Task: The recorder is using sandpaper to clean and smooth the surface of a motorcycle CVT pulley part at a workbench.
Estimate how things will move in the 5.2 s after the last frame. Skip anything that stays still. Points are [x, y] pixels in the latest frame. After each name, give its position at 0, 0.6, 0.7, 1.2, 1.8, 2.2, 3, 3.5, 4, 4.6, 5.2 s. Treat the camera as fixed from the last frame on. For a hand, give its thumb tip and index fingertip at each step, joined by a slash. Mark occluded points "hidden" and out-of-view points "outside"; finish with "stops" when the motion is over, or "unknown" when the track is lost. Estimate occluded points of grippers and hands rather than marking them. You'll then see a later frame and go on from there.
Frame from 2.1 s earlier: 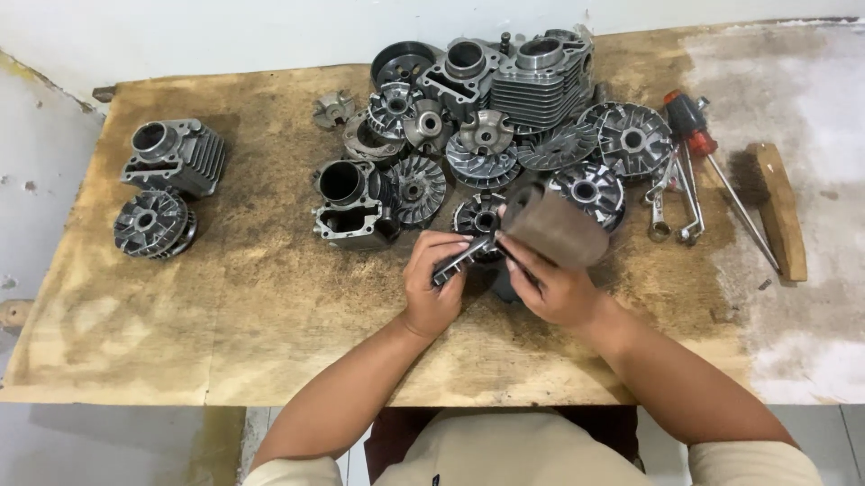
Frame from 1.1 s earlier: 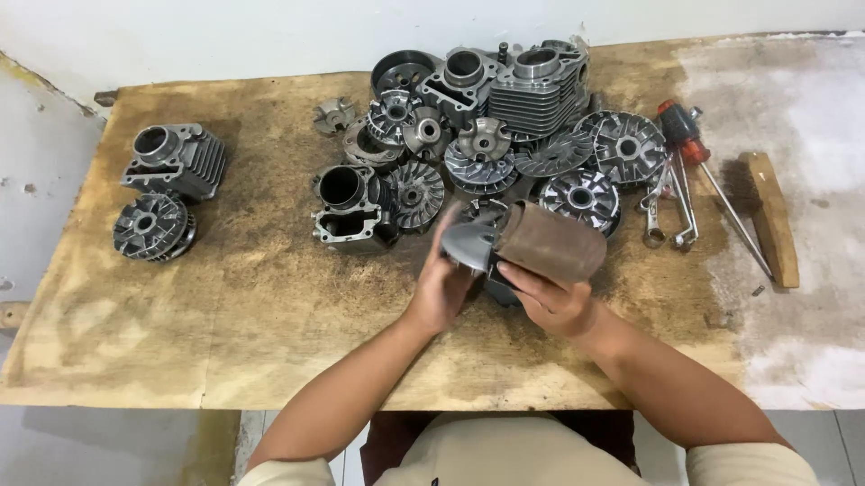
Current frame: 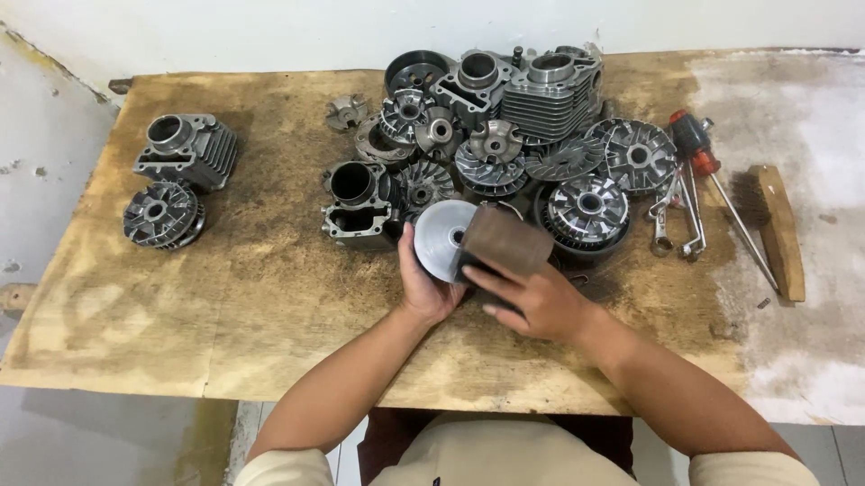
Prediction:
silver finned CVT pulley disc: [453, 240] [457, 245] [463, 246] [470, 254] [461, 259] [464, 269] [476, 275] [472, 250] [454, 235] [456, 233] [459, 223]
brown sandpaper roll: [506, 246] [513, 234] [542, 200] [543, 205] [509, 248] [510, 255] [535, 223] [537, 211] [506, 258] [523, 230] [526, 214]
left hand: [398, 213]/[451, 206] [407, 217]/[459, 212] [411, 221]/[459, 216] [420, 225]/[469, 221] [425, 226]/[478, 221] [435, 235]/[485, 232] [457, 240]/[495, 235] [421, 218]/[474, 216] [404, 207]/[451, 206] [409, 218]/[440, 215] [412, 214]/[442, 208]
right hand: [484, 303]/[460, 269] [487, 283]/[469, 263] [491, 262]/[472, 238] [493, 268]/[473, 243] [484, 289]/[458, 271] [483, 288]/[454, 266] [491, 266]/[469, 239] [496, 260]/[477, 233] [485, 285]/[457, 265] [498, 274]/[474, 255] [492, 261]/[464, 243]

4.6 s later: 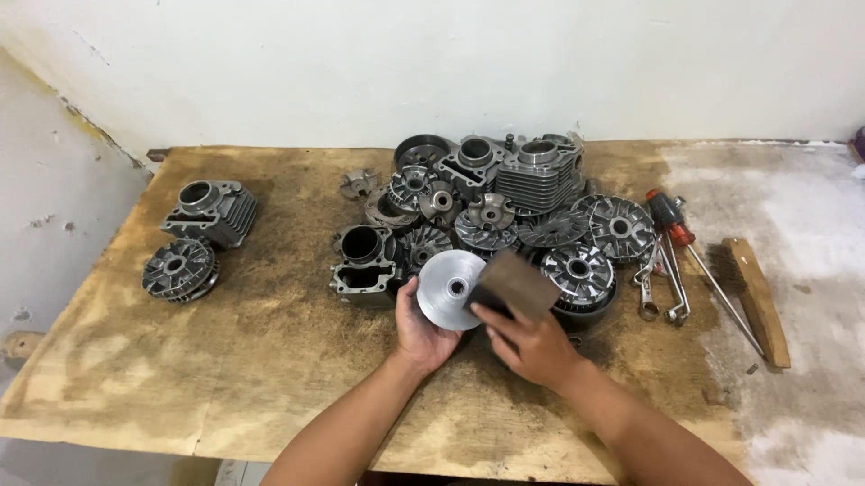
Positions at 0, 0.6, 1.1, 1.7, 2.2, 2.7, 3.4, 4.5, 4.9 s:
silver finned CVT pulley disc: [454, 289] [457, 281] [453, 277] [453, 279] [454, 278] [457, 283] [466, 292] [480, 308] [488, 307]
brown sandpaper roll: [515, 288] [517, 271] [504, 282] [487, 298] [491, 290] [499, 294] [520, 280] [549, 255] [567, 251]
left hand: [413, 274]/[440, 273] [415, 271]/[442, 267] [410, 271]/[453, 258] [417, 273]/[456, 262] [421, 273]/[461, 262] [424, 274]/[467, 258] [428, 277]/[471, 262] [441, 282]/[486, 277] [464, 295]/[488, 285]
right hand: [493, 329]/[471, 310] [487, 314]/[462, 296] [484, 336]/[461, 317] [480, 350]/[453, 333] [483, 342]/[456, 325] [487, 336]/[459, 322] [491, 329]/[469, 305] [498, 302]/[480, 271] [506, 291]/[495, 261]

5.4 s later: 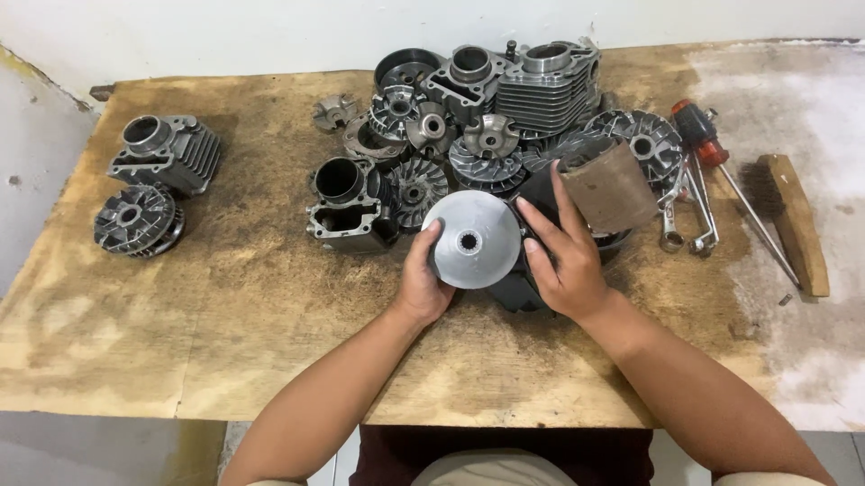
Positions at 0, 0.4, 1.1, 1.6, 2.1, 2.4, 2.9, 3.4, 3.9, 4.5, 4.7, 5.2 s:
silver finned CVT pulley disc: [470, 240] [463, 236] [454, 229] [452, 222] [451, 219] [448, 217] [454, 220] [468, 232] [485, 236] [488, 227] [493, 224] [485, 227]
brown sandpaper roll: [603, 192] [578, 197] [563, 198] [551, 193] [536, 203] [537, 204] [531, 208] [523, 216] [566, 173] [615, 190] [618, 190] [584, 207]
left hand: [436, 218]/[455, 217] [426, 216]/[445, 213] [408, 213]/[427, 205] [403, 217]/[425, 206] [399, 216]/[425, 204] [393, 215]/[423, 203] [395, 215]/[432, 202] [404, 213]/[467, 203] [430, 215]/[469, 203] [490, 247]/[491, 213] [483, 246]/[496, 217] [469, 246]/[484, 219]
right hand: [527, 237]/[515, 199] [518, 244]/[499, 216] [514, 240]/[483, 211] [508, 253]/[483, 228] [495, 263]/[463, 237] [500, 257]/[472, 234] [498, 261]/[472, 240] [495, 271]/[468, 251] [510, 225]/[498, 190] [540, 236]/[529, 195] [542, 237]/[531, 195] [514, 255]/[499, 216]

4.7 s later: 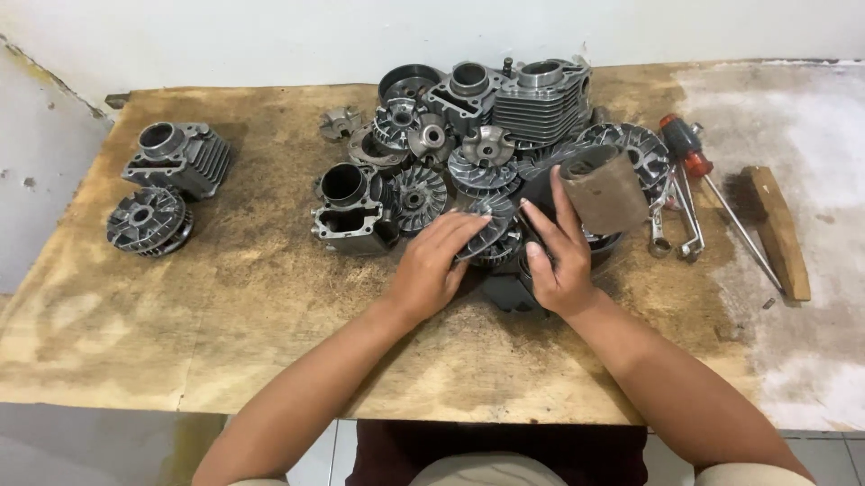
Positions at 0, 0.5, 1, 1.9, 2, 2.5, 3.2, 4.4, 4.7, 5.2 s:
silver finned CVT pulley disc: [485, 227] [477, 230] [469, 224] [469, 223] [465, 218] [465, 222] [461, 223] [461, 228] [461, 228] [473, 245]
brown sandpaper roll: [600, 193] [569, 210] [545, 240] [537, 238] [520, 248] [533, 238] [550, 222] [519, 254] [545, 228] [572, 194]
left hand: [475, 248]/[487, 220] [463, 249]/[476, 222] [461, 245]/[473, 222] [460, 243]/[471, 219] [458, 242]/[469, 216] [456, 243]/[465, 217] [457, 239]/[462, 213] [458, 253]/[453, 236] [461, 255]/[449, 243] [473, 270]/[458, 261]
right hand: [531, 238]/[520, 199] [505, 256]/[490, 219] [493, 272]/[471, 242] [484, 266]/[465, 238] [479, 268]/[462, 243] [487, 262]/[470, 234] [492, 258]/[482, 220] [480, 273]/[463, 248] [494, 263]/[477, 227] [497, 242]/[498, 203]

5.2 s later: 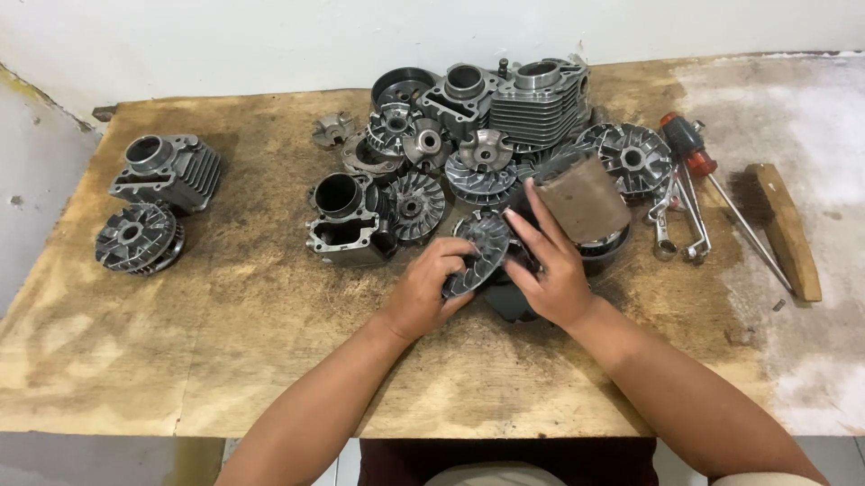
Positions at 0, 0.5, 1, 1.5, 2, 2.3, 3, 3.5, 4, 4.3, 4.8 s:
silver finned CVT pulley disc: [477, 254] [480, 249] [473, 237] stops
brown sandpaper roll: [580, 200] [581, 200] [547, 252] [530, 268] [540, 256] [573, 217] [541, 247] [545, 249] [550, 240] [546, 242] [531, 256]
left hand: [478, 279]/[463, 271] [475, 267]/[468, 253] [469, 255]/[475, 242] [464, 260]/[461, 251] [461, 251]/[465, 240] [462, 253]/[472, 234] [465, 253]/[469, 233] [463, 256]/[455, 251] [464, 255]/[476, 232] [463, 259]/[468, 241] [465, 258]/[458, 250]
right hand: [502, 250]/[503, 210] [510, 243]/[504, 220] [490, 288]/[474, 257] [497, 298]/[474, 269] [492, 289]/[472, 260] [509, 260]/[493, 227] [497, 282]/[474, 256] [493, 274]/[474, 250] [498, 273]/[483, 242] [496, 274]/[476, 249] [497, 280]/[472, 258]

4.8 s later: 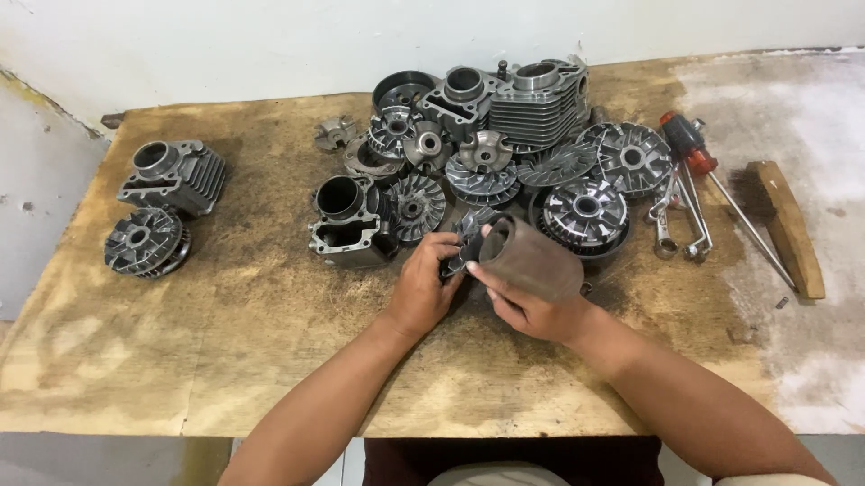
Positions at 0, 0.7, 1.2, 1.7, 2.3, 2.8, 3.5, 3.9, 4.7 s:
silver finned CVT pulley disc: [468, 239] [471, 246] [471, 236] [462, 249] [455, 259] [456, 269] [458, 275] [452, 270] [464, 270]
brown sandpaper roll: [528, 258] [535, 198] [543, 196] [529, 204] [546, 176] [520, 196] [509, 202] [531, 188] [509, 197]
left hand: [464, 261]/[456, 253] [480, 280]/[481, 282] [479, 266]/[445, 209] [474, 296]/[477, 245] [392, 227]/[467, 234] [403, 232]/[470, 245] [410, 231]/[470, 242] [402, 228]/[467, 236] [413, 231]/[474, 239]
right hand: [495, 282]/[470, 261] [506, 261]/[516, 205] [504, 252]/[519, 205] [498, 253]/[502, 213] [537, 240]/[508, 223] [534, 263]/[508, 247] [517, 263]/[503, 259] [531, 243]/[523, 243] [514, 253]/[508, 253]

